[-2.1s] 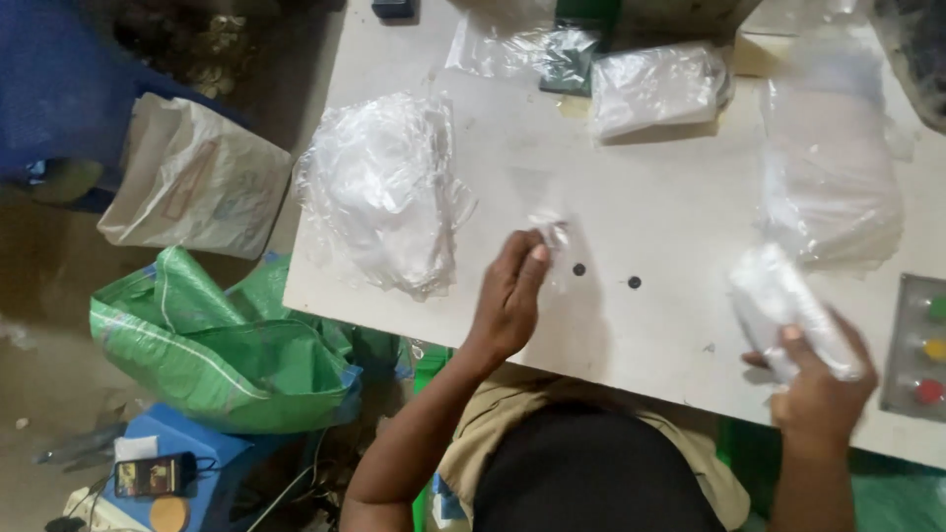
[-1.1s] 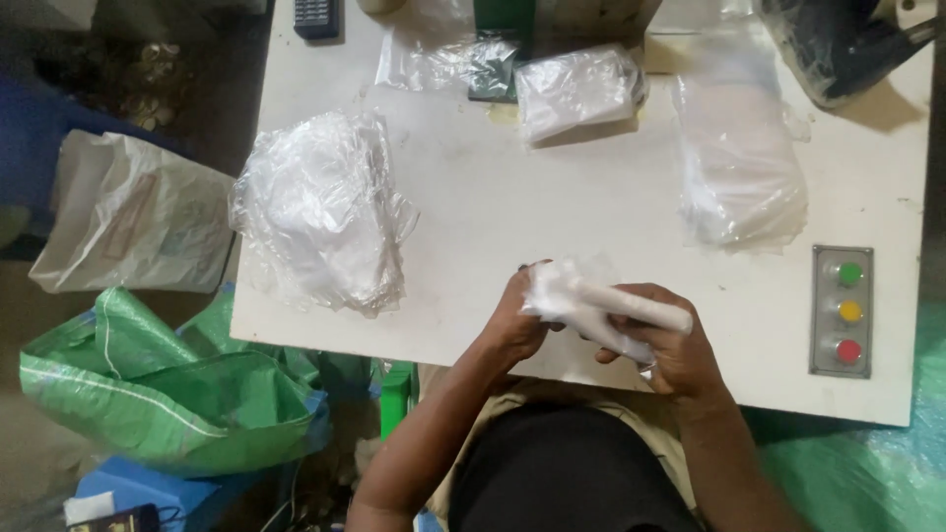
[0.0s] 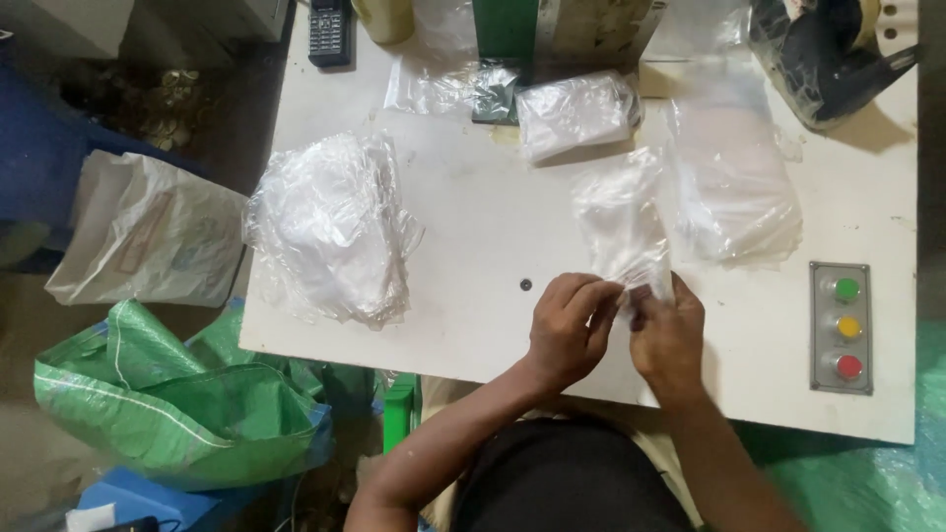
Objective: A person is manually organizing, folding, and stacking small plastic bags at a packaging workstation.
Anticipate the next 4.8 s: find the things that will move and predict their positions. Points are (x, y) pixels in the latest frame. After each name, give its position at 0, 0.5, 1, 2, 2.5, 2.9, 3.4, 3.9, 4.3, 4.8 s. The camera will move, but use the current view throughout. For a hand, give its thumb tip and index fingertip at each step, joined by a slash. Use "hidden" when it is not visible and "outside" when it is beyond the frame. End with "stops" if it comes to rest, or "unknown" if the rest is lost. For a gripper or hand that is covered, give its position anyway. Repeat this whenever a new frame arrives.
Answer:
folded bundle of clear plastic bags: (624, 229) (573, 246) (515, 232) (505, 210) (498, 186) stops
flat stack of clear plastic bags: (733, 170) (733, 170) (733, 170) (733, 170) (719, 176) (647, 236) (630, 255) (660, 178) (623, 248) (626, 248)
single clear plastic bag: (624, 222) (569, 242) (509, 228) hidden hidden hidden hidden hidden hidden hidden
left hand: (617, 294)/(620, 289) (629, 301)/(632, 301) (541, 273)/(551, 247) (483, 216)/(471, 179) (468, 208)/(445, 174) (619, 201)/(608, 206) (622, 218)/(602, 224) (665, 223)/(626, 213) (602, 291)/(602, 289) (584, 233)/(552, 209)
right hand: (631, 282)/(634, 277) (621, 302)/(624, 319) (564, 229)/(539, 239) (522, 227)/(531, 184) (717, 161)/(777, 125) (634, 235)/(647, 199) (626, 339)/(624, 298) (662, 229)/(666, 202) (645, 311)/(644, 278) (611, 292)/(607, 252)

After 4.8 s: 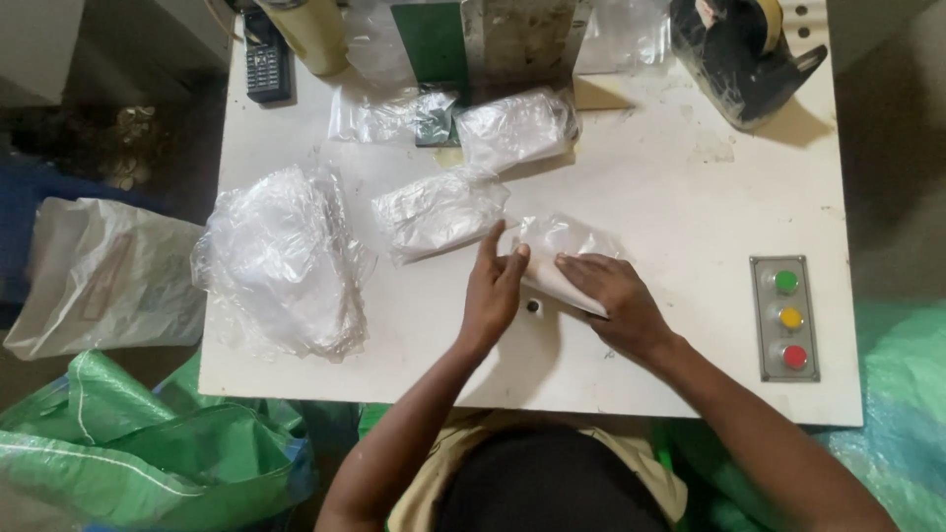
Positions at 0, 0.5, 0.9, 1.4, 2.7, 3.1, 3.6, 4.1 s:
flat stack of clear plastic bags: (569, 263) (567, 303) (622, 298) (652, 309) (629, 329) (614, 296) (611, 250) (527, 293)
single clear plastic bag: hidden hidden (290, 281) (330, 255) (602, 311) (597, 278) (612, 245) (532, 290)
left hand: (528, 251)/(500, 228) (559, 286)/(543, 278) (281, 302)/(269, 308) (384, 297)/(393, 294) (572, 308)/(557, 318) (572, 303)/(581, 289) (606, 325)/(610, 325) (568, 358)/(569, 319)
right hand: (566, 304)/(557, 265) (561, 312)/(575, 275) (629, 300)/(641, 279) (662, 314)/(673, 292) (644, 337)/(642, 310) (638, 306)/(635, 281) (643, 281)/(625, 294) (587, 309)/(572, 291)

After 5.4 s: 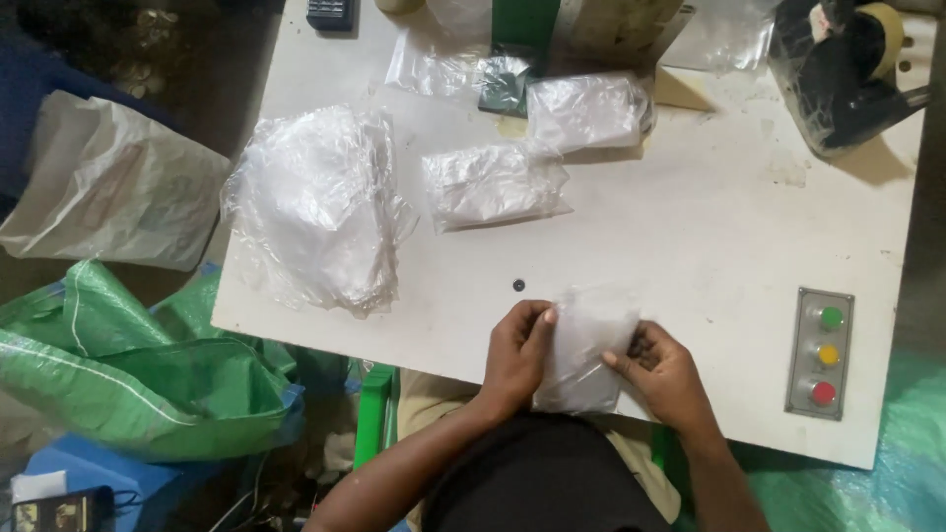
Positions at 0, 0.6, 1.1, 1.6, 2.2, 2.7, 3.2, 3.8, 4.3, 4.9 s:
folded bundle of clear plastic bags: (494, 185) (494, 185) (494, 185) (494, 185) (494, 185) (494, 185) (503, 170) (610, 110) stops
flat stack of clear plastic bags: (588, 349) (578, 383) (583, 402) (533, 313) (578, 312) (655, 372) hidden hidden hidden hidden
single clear plastic bag: (588, 349) (578, 383) (583, 402) (533, 313) (578, 312) (655, 372) hidden hidden hidden hidden
left hand: (555, 311)/(559, 303) (568, 354)/(565, 333) (573, 381)/(567, 371) (531, 332)/(522, 326) (599, 343)/(599, 350) (625, 334)/(628, 334) (496, 205)/(498, 199) (583, 149)/(604, 124) (572, 60)/(582, 16) outside
right hand: (613, 355)/(628, 323) (593, 358)/(593, 331) (601, 371)/(607, 388) (944, 58)/(906, 85) (672, 289)/(666, 301) (670, 372)/(674, 355) (896, 418)/(928, 408) (639, 302)/(662, 270) (667, 286)/(677, 271) (687, 268)/(687, 267)

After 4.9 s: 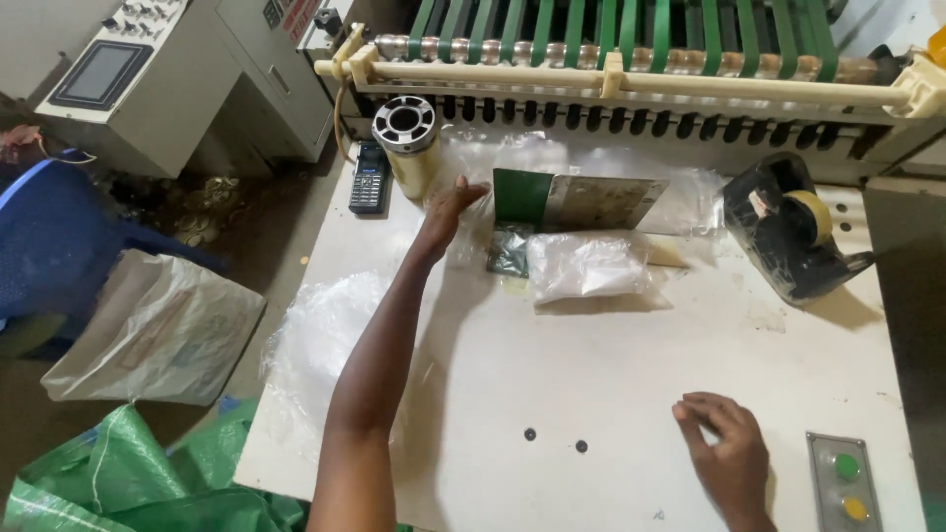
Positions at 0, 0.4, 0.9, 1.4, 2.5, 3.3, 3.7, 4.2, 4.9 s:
crinkled stack of clear plastic bags: (495, 160) (495, 160) (468, 175) (499, 154) (549, 404) (529, 434) stops
flat stack of clear plastic bags: (684, 199) (684, 199) (684, 199) (677, 191) (723, 332) stops
loose transparent plastic bag: (470, 236) (436, 251) hidden hidden hidden hidden hidden hidden hidden
left hand: (464, 178)/(485, 186) (432, 253)/(413, 273) (414, 169)/(424, 189) (482, 120)/(468, 147) (569, 500)/(557, 417) outside/(521, 516) (505, 526)/(484, 502) (533, 459)/(521, 446) (510, 426)/(453, 407)
right hand: (683, 407)/(683, 405) (716, 344)/(708, 351) (738, 208)/(754, 242) (660, 167)/(696, 181) (610, 432)/(617, 392) (641, 484)/(595, 457) (563, 490)/(569, 436) (588, 446)/(598, 433) (609, 385)/(646, 361)

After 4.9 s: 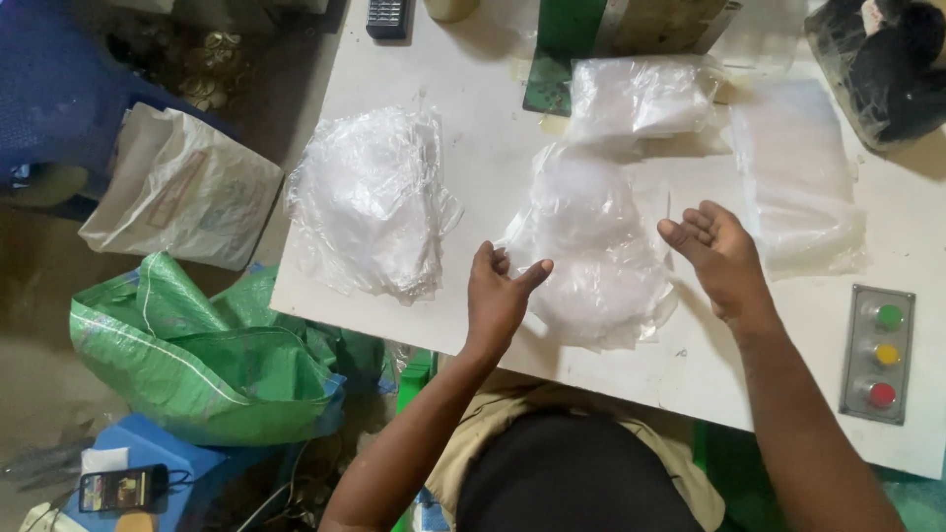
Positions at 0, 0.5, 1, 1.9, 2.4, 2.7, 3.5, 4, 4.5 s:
crinkled stack of clear plastic bags: (591, 248) (602, 261) (592, 400) (582, 423) (606, 328) (633, 334) (891, 344) (676, 357) (675, 330)
single clear plastic bag: hidden hidden hidden hidden hidden (385, 227) (636, 291) (657, 299) (620, 304)
left hand: (553, 263)/(490, 251) (604, 266)/(589, 250) (557, 421)/(574, 406) (583, 348)/(637, 386) (598, 315)/(601, 303) (402, 248)/(392, 240) (588, 268)/(612, 280) (617, 244)/(605, 260) (624, 306)/(608, 304)
right hand: (664, 224)/(703, 207) (593, 263)/(603, 240) (679, 439)/(669, 373) (601, 441)/(587, 442) (612, 351)/(639, 298) (643, 347)/(646, 315) (869, 359)/(894, 349) (696, 393)/(649, 340) (666, 348)/(669, 318)

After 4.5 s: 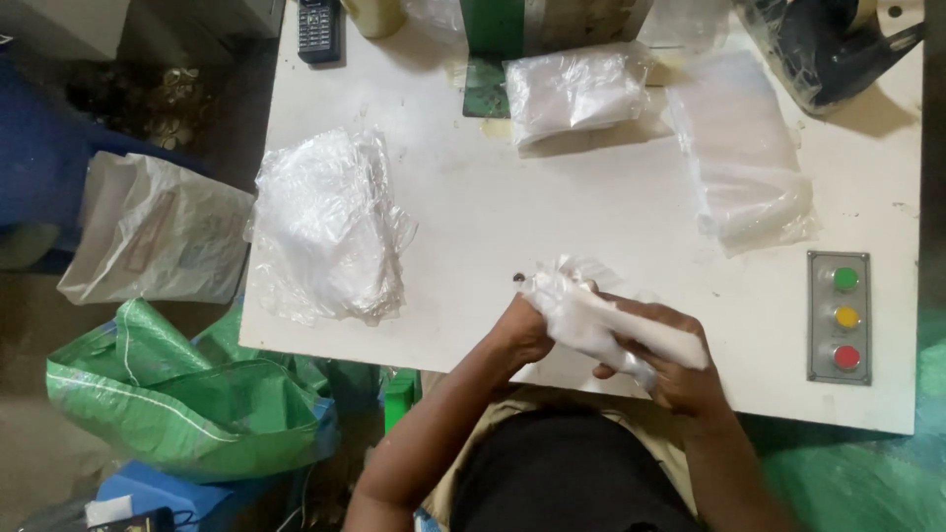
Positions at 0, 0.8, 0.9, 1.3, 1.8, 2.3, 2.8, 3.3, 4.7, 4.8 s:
crinkled stack of clear plastic bags: (613, 325) (590, 262) (577, 250) (599, 247) (506, 261) (506, 219) stops
flat stack of clear plastic bags: (739, 152) (739, 152) (739, 152) (739, 152) (739, 152) (739, 152) (736, 156) (733, 164) (627, 259) (635, 257)
single clear plastic bag: (576, 300) (587, 252) (574, 242) (599, 247) (506, 261) hidden hidden hidden hidden hidden
left hand: (582, 301)/(567, 301) (611, 290)/(612, 285) (625, 310)/(627, 304) (612, 318)/(616, 320) (500, 258)/(516, 230) (496, 236)/(478, 192) (590, 356)/(592, 264) (661, 422)/(655, 279) (591, 252)/(563, 229) (610, 280)/(571, 264)
right hand: (622, 339)/(623, 309) (619, 309)/(611, 296) (620, 300)/(609, 303) (622, 307)/(607, 298) (545, 238)/(515, 239) (453, 232)/(455, 186) (761, 132)/(780, 105) (706, 157)/(749, 145) (627, 293)/(635, 263) (630, 285)/(641, 261)

